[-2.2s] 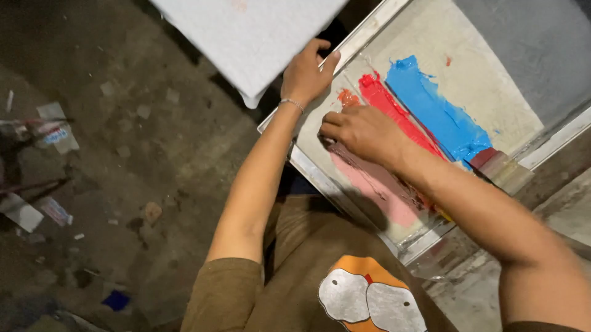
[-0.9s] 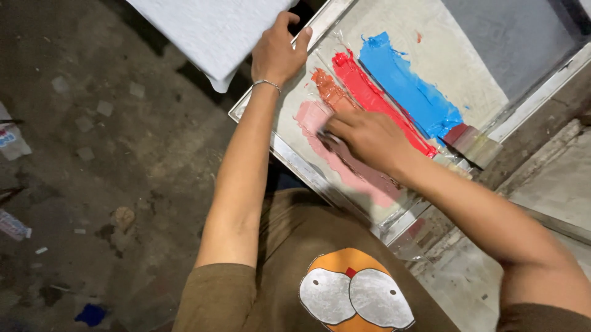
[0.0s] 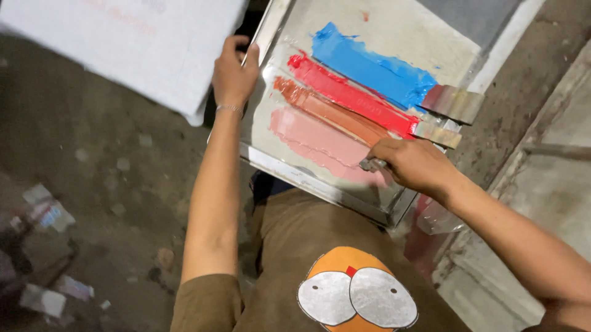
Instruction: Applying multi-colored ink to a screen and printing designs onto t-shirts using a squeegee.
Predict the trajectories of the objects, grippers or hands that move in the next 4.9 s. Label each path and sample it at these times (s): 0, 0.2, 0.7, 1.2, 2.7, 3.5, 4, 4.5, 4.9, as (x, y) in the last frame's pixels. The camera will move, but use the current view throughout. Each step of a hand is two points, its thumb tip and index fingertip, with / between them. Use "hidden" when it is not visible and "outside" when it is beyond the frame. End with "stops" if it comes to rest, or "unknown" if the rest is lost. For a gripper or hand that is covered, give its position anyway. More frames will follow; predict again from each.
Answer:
green-bladed squeegee: (373, 165) (395, 174) (405, 185) (396, 185) stops
small yellow squeegee: (417, 163) (417, 163) (417, 163) (415, 158) hidden hidden (353, 127) (348, 128) (343, 129)
left hand: (253, 47)/(247, 43) (253, 44)/(247, 41) (254, 41)/(247, 38) (252, 40)/(243, 39) (249, 46)/(238, 39) (249, 46)/(239, 40) (250, 48)/(239, 51) (249, 47)/(237, 39) (252, 47)/(241, 59)
right hand: (386, 167)/(371, 160) (389, 181)/(396, 168) (406, 184)/(434, 182) (412, 159)/(421, 165) (312, 98)/(319, 108) (330, 118)/(327, 116) (356, 128)/(358, 129) (311, 96)/(309, 104) (350, 131)/(346, 129)

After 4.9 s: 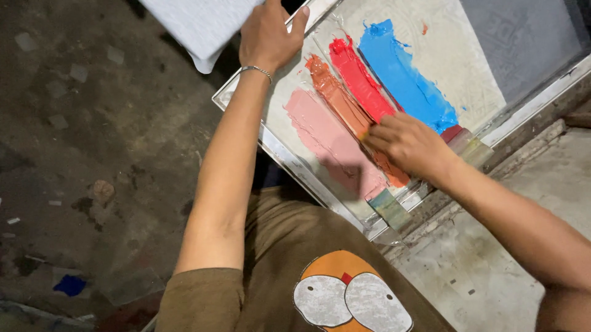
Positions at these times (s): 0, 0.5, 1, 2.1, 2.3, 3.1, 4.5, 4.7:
small yellow squeegee: (364, 136) (369, 140) (375, 143) (408, 188) stops
narrow wooden squeegee: hidden hidden hidden (445, 168) (439, 165) (401, 94) (393, 123) (403, 135)
left hand: (304, 10)/(284, 17) (302, 8)/outside (302, 10)/outside (303, 3)/outside (304, 2)/outside (302, 2)/outside (299, 7)/outside (298, 6)/outside
right hand: (372, 142)/(368, 139) (341, 102)/(345, 101) (393, 142)/(379, 144) (450, 177)/(475, 186) (431, 160)/(447, 167) (394, 91)/(406, 92) (416, 133)/(394, 122) (422, 138)/(405, 132)

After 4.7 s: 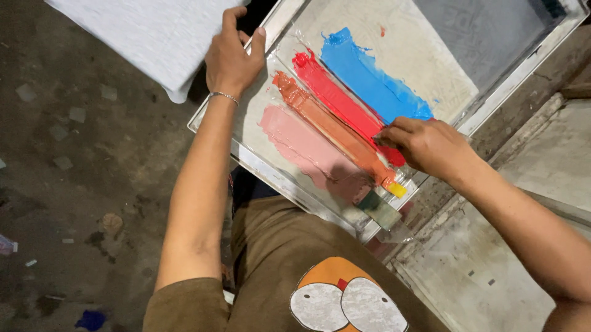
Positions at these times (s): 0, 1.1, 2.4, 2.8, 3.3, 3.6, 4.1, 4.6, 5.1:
narrow wooden squeegee: (380, 138) (388, 144) (424, 170) stops
wide red-bladed squeegee: (450, 136) (450, 136) (451, 126) (377, 61) (353, 73) (382, 98) (404, 97) (356, 74) (418, 124)
right hand: (399, 139)/(382, 135) (394, 146)/(394, 140) (450, 122)/(456, 131) (384, 62)/(379, 59) (376, 64)/(362, 68) (402, 95)/(387, 99) (411, 95)/(404, 98) (376, 70)/(363, 71) (431, 125)/(419, 126)

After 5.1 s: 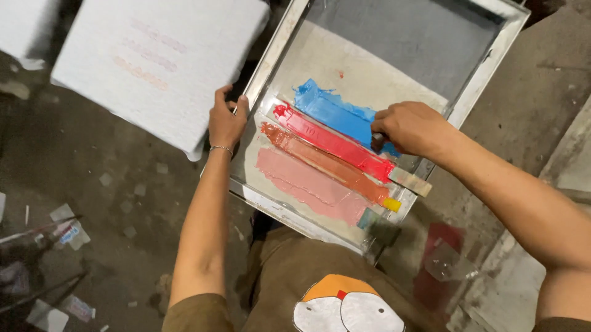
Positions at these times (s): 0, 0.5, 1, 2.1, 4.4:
metal screen printing frame: (362, 98) (370, 101) (375, 92) (355, 97) (384, 103)
wide red-bladed squeegee: (380, 139) (436, 143) (440, 138) (424, 136) (447, 137)
left hand: (244, 97)/(230, 89) (229, 118)/(220, 111) (236, 115)/(228, 106) (232, 122)/(220, 107) (244, 102)/(237, 124)
right hand: (394, 138)/(385, 141) (441, 134)/(445, 130) (451, 147)/(440, 145) (435, 136)/(445, 127) (466, 142)/(444, 129)

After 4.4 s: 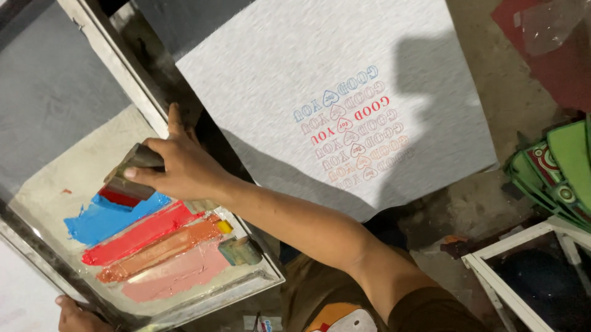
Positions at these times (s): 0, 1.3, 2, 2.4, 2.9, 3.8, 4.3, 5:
metal screen printing frame: (97, 184) (108, 163) (88, 196) stops
wide red-bladed squeegee: (132, 175) (106, 160) (16, 309) (26, 313) (59, 296) (44, 294) (79, 269) (127, 194)
left hand: (56, 298)/(88, 301) (96, 272)/(113, 260) (63, 303)/(67, 297) (50, 314)/(56, 307) (57, 309)/(57, 305) (55, 310)/(56, 307) (57, 307)/(58, 303) (67, 294)/(67, 290)
right hand: (129, 175)/(146, 146) (121, 135)/(122, 114) (40, 266)/(43, 271) (44, 265)/(52, 278) (89, 253)/(95, 262) (66, 253)/(69, 260) (106, 233)/(108, 237) (149, 170)/(144, 150)

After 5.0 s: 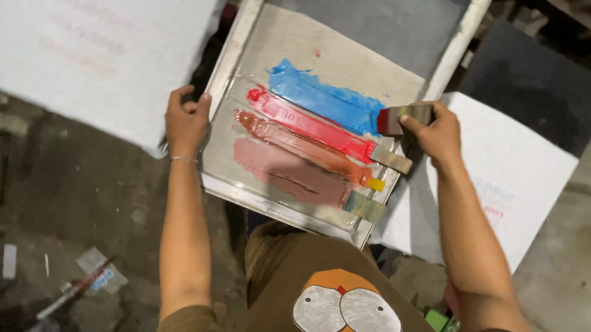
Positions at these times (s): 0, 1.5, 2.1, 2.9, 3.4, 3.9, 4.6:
narrow wooden squeegee: (392, 160) (368, 145) (276, 116) (339, 142) (281, 121) (331, 145) (391, 157)
right hand: (402, 117)/(415, 107) (357, 145)/(371, 149) (269, 116)/(263, 116) (339, 142)/(332, 139) (279, 118)/(276, 116) (334, 141)/(328, 140) (384, 159)/(401, 152)

